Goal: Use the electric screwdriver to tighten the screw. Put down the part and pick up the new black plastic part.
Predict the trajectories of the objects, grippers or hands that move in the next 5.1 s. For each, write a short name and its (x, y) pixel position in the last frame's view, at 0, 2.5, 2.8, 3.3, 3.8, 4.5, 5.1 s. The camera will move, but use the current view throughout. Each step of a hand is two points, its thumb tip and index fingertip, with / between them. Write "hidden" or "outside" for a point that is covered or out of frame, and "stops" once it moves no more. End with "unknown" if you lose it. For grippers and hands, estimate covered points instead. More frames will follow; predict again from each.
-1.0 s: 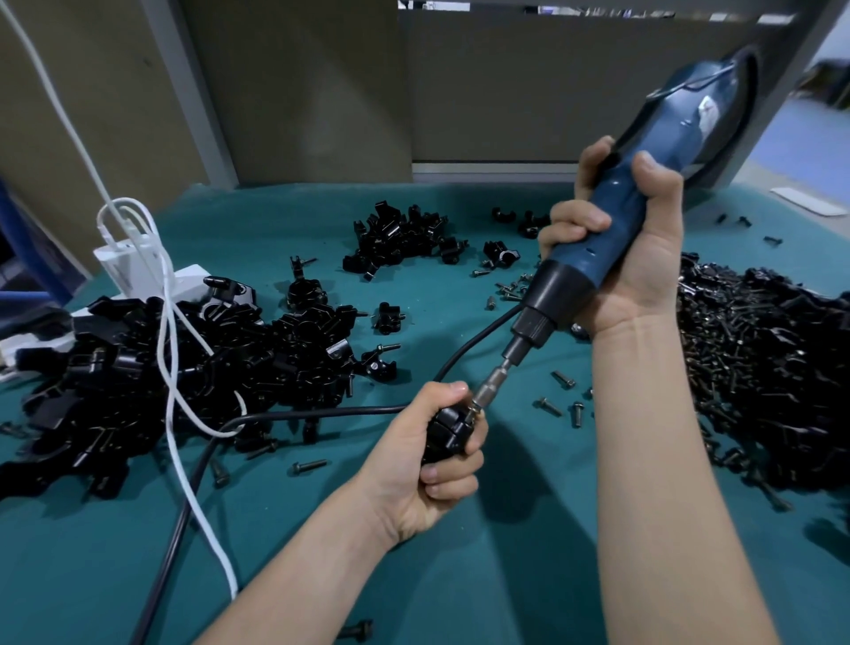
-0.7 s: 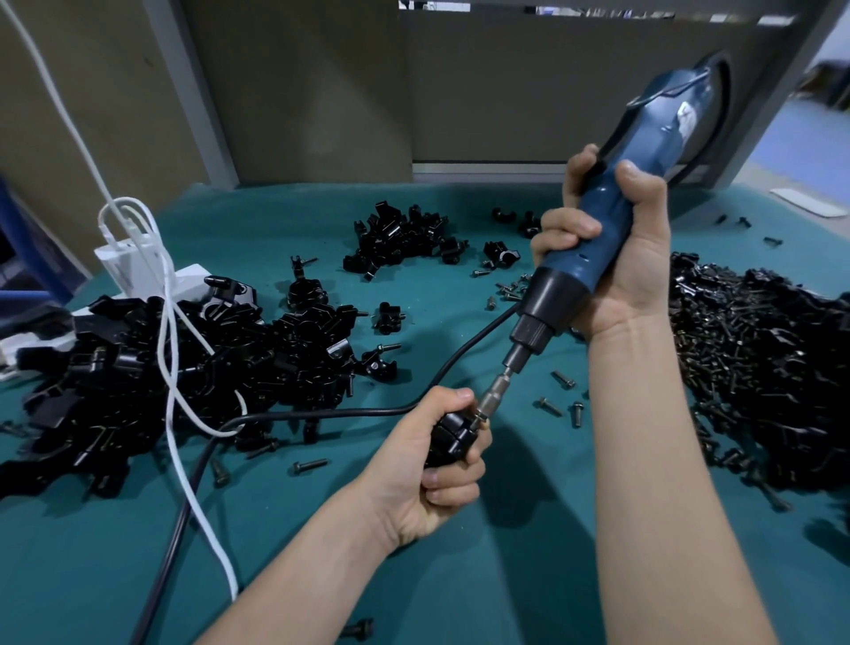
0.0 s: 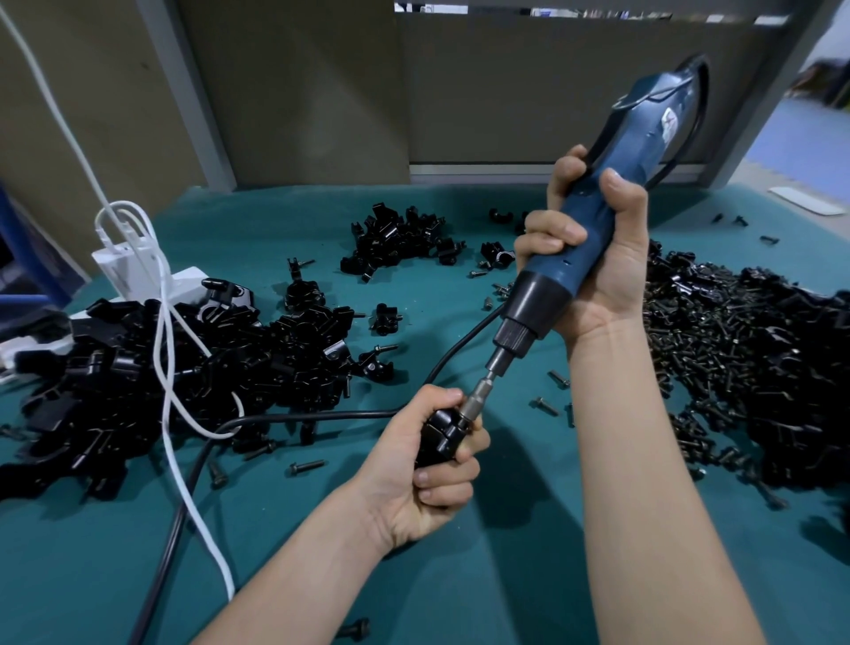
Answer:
blue electric screwdriver: (592, 217) (669, 214) (672, 221) (639, 231) (590, 269) (512, 360) (501, 355)
black plastic clamp: (441, 435) (432, 393) (445, 416) (441, 415) (463, 442) (430, 399) (453, 427)
left hand: (468, 395)/(473, 428) (490, 395)/(469, 390) (513, 442)/(462, 403) (475, 425)/(472, 409) (512, 458)/(480, 446) (461, 403)/(470, 393) (470, 452)/(457, 408)
right hand: (591, 179)/(566, 157) (734, 144)/(667, 148) (728, 136)/(677, 159) (662, 149)/(631, 179) (590, 189)/(575, 217) (487, 287)/(510, 316) (449, 441)/(448, 398)

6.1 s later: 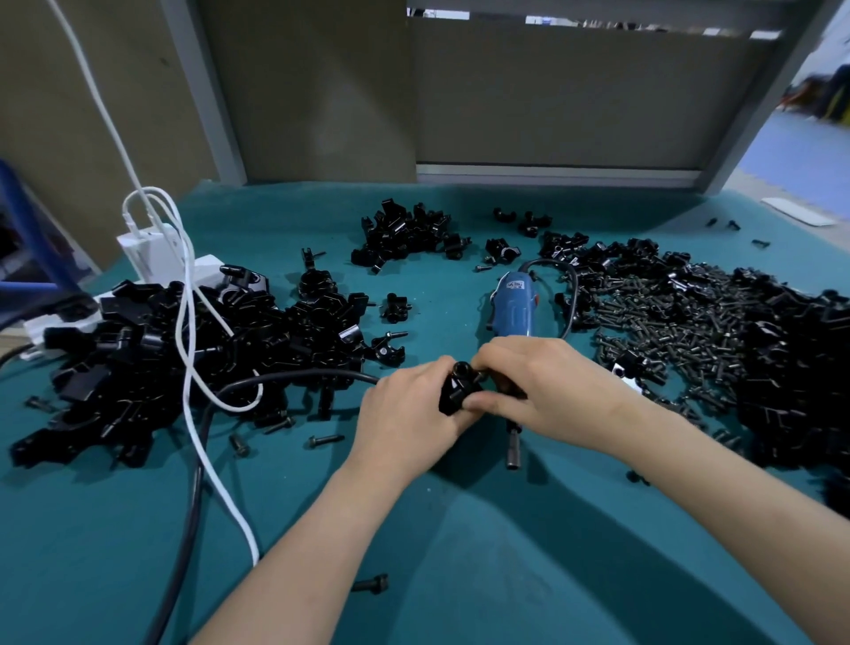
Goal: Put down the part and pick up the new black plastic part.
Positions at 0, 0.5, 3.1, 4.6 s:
black plastic clamp: (501, 251) (501, 251) hidden (469, 346)
left hand: (484, 396)/(457, 384) (471, 398)/(450, 402) (571, 252)/(551, 251) (457, 378)/(473, 338)
right hand: (460, 394)/(476, 375) (456, 407)/(496, 390) (635, 356)/(613, 350) (481, 345)/(484, 311)

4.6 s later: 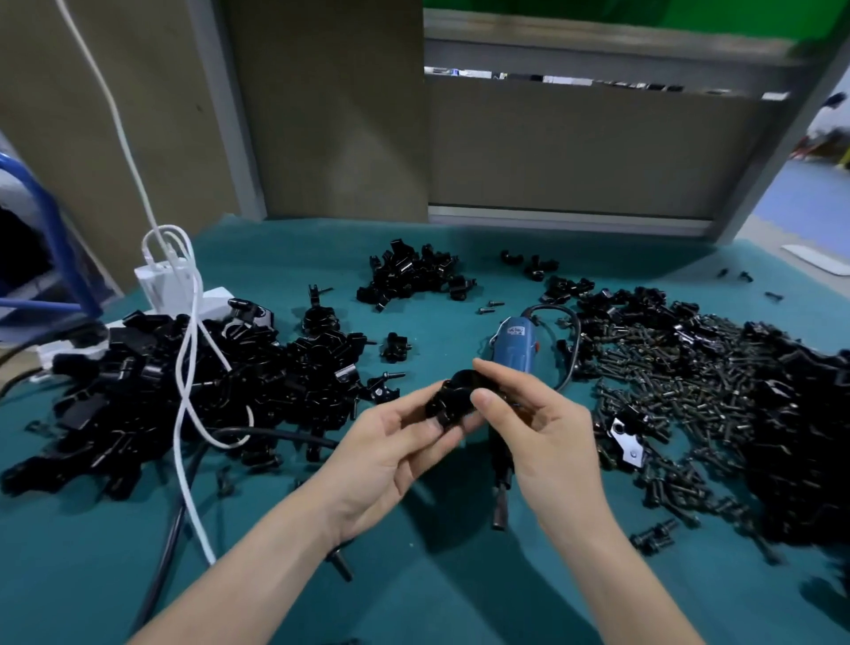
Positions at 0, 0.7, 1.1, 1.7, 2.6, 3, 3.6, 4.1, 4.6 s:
black plastic clamp: (456, 398) (454, 393) (440, 393) (450, 400) (459, 434) (460, 437) (457, 434) (461, 437) (463, 439)
left hand: (445, 428)/(464, 387) (433, 406)/(444, 368) (439, 404)/(424, 383) (463, 425)/(445, 346) (449, 449)/(451, 428) (448, 452)/(455, 427) (443, 449)/(447, 418) (448, 451)/(453, 422) (452, 451)/(459, 427)
right hand: (470, 395)/(473, 362) (462, 404)/(477, 380) (469, 397)/(472, 372) (459, 407)/(464, 382) (462, 453)/(459, 418) (464, 454)/(460, 418) (635, 356)/(620, 347) (617, 371)/(611, 363) (609, 362)/(606, 359)

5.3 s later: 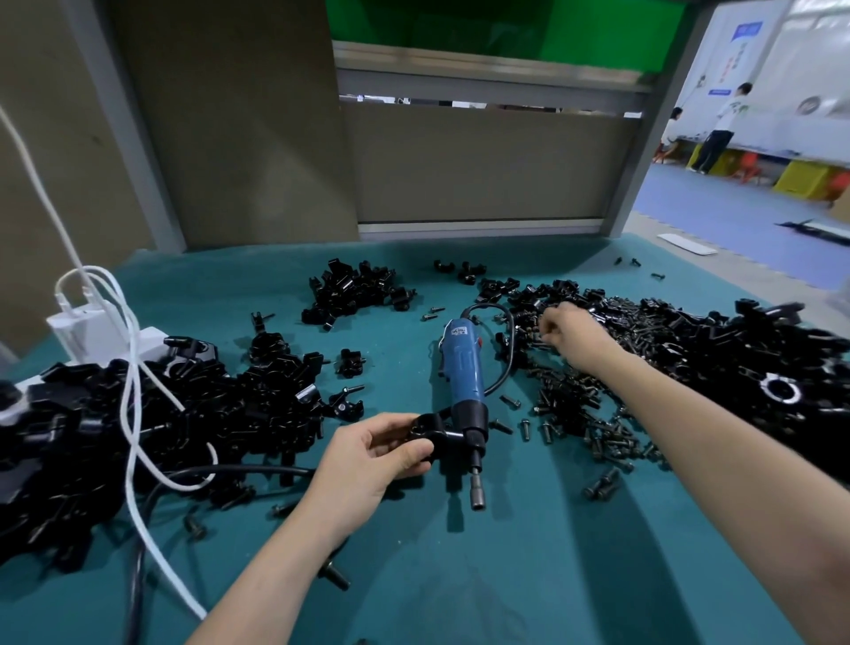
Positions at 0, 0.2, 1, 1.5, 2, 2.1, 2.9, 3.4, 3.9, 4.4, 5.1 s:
black plastic clamp: (433, 435) (431, 434) (421, 444) (438, 439) (434, 432) (434, 430) (436, 431) (436, 430) (442, 429) (432, 406) (364, 419)
small dark metal screw: hidden hidden hidden hidden (418, 429) (417, 427) (417, 425) (417, 425) (424, 428) (417, 403) hidden
left hand: (428, 446)/(432, 426) (427, 446)/(431, 425) (424, 446)/(428, 429) (425, 447)/(430, 428) (426, 451)/(428, 427) (424, 451)/(428, 429) (427, 448)/(430, 428) (427, 448)/(431, 427) (433, 453)/(437, 429) (439, 415)/(426, 388) (392, 404)/(388, 396)
right hand: (549, 333)/(544, 334) (537, 310)/(532, 310) (413, 414)/(395, 413) (402, 420)/(412, 414) (493, 305)/(495, 313) (539, 342)/(535, 343) (451, 401)/(441, 396) (448, 410)/(439, 404) (444, 422)/(463, 427) (426, 380)/(420, 404) (394, 371)/(411, 393)

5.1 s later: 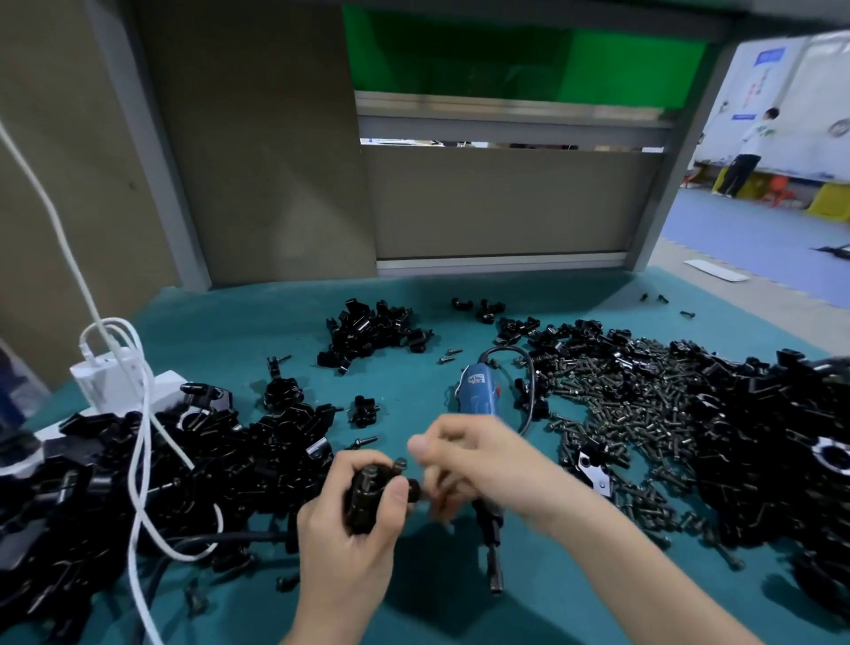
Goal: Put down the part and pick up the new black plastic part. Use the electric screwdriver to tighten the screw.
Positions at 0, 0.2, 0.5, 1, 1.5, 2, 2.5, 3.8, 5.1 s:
blue electric screwdriver: (478, 403) (480, 438) (494, 427) (484, 345) (476, 326) (529, 317) (510, 320) hidden (519, 314)
black plastic clamp: (372, 496) (367, 493) (368, 496) (349, 484) (361, 487) (364, 489) (372, 498) hidden (377, 518)
left hand: (402, 481)/(398, 470) (392, 483)/(396, 472) (395, 488)/(397, 484) (376, 459)/(383, 473) (396, 485)/(392, 482) (406, 477)/(398, 482) (408, 489)/(393, 486) unknown
right hand: (406, 438)/(423, 460) (449, 434)/(497, 418) (469, 410)/(481, 428) (478, 307)/(457, 323) (484, 275)/(447, 281) (550, 256)/(515, 267) (523, 257)/(504, 274) unknown

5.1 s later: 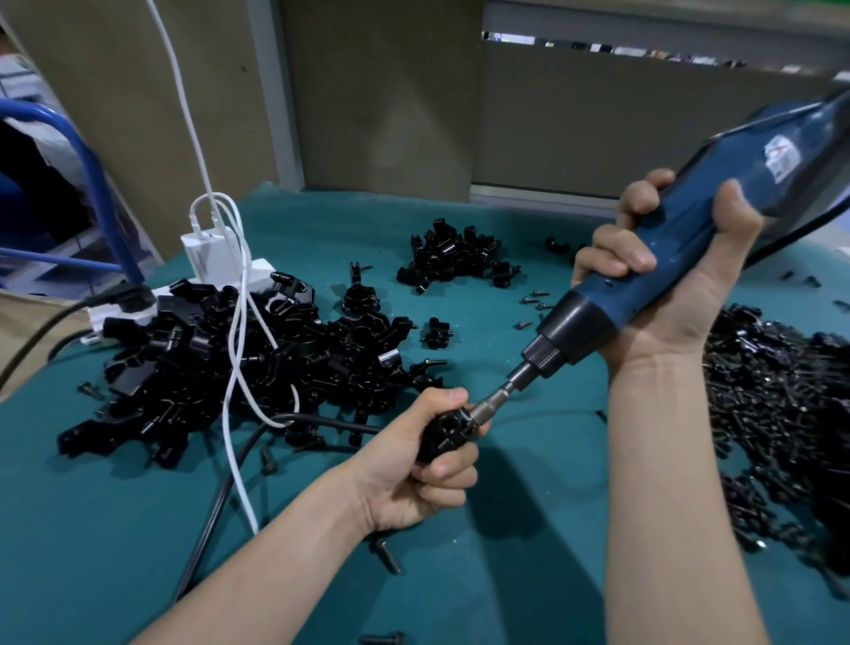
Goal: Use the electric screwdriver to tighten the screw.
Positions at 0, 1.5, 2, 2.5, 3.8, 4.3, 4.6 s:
blue electric screwdriver: (664, 246) (648, 239) (690, 255) (724, 267) (622, 264) (635, 270) (635, 273)
black plastic clamp: (446, 435) (435, 433) (449, 426) (462, 418) (449, 416) (452, 423) (460, 427)
right hand: (717, 188)/(650, 181) (681, 193)/(620, 182) unknown

